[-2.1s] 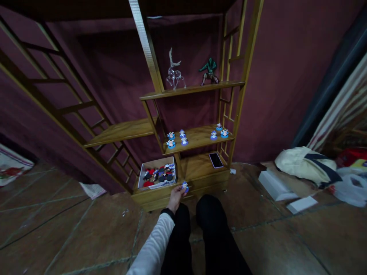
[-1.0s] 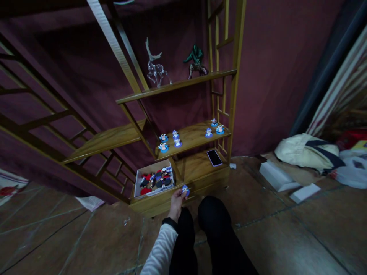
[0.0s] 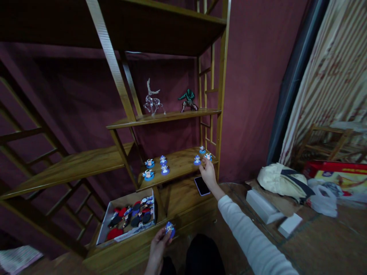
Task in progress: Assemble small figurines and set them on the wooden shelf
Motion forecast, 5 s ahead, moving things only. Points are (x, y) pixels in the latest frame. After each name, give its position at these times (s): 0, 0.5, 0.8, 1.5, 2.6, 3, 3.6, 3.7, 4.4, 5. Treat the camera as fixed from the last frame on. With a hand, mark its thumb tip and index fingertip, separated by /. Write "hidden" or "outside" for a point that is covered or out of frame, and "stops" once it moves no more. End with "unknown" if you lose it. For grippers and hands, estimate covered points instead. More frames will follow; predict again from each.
small purple and white figurine: (170, 229) (170, 230) (169, 229) (170, 230) (178, 226) (176, 227) (175, 228) stops
right hand: (202, 166)/(203, 157) (196, 164)/(200, 159) (196, 164)/(200, 157) (197, 183)/(199, 173) (178, 228)/(182, 227) (177, 230)/(179, 229) unknown

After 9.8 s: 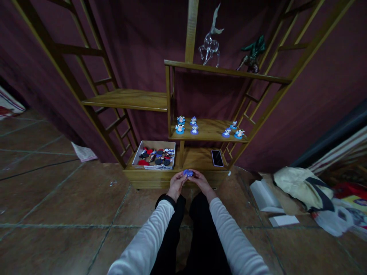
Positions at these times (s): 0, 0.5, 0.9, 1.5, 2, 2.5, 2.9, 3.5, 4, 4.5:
left hand: (187, 176)/(185, 173) (187, 176)/(185, 173) (188, 177)/(185, 173) (187, 174)/(185, 174) (187, 173)/(186, 175) (187, 174)/(187, 174) (186, 174)/(186, 176) (186, 175)/(186, 182) stops
right hand: (190, 179)/(189, 171) (189, 178)/(188, 170) (190, 179)/(189, 170) (190, 178)/(189, 172) (190, 176)/(189, 173) (191, 175)/(188, 173) (189, 179)/(187, 174) (190, 179)/(189, 183) stops

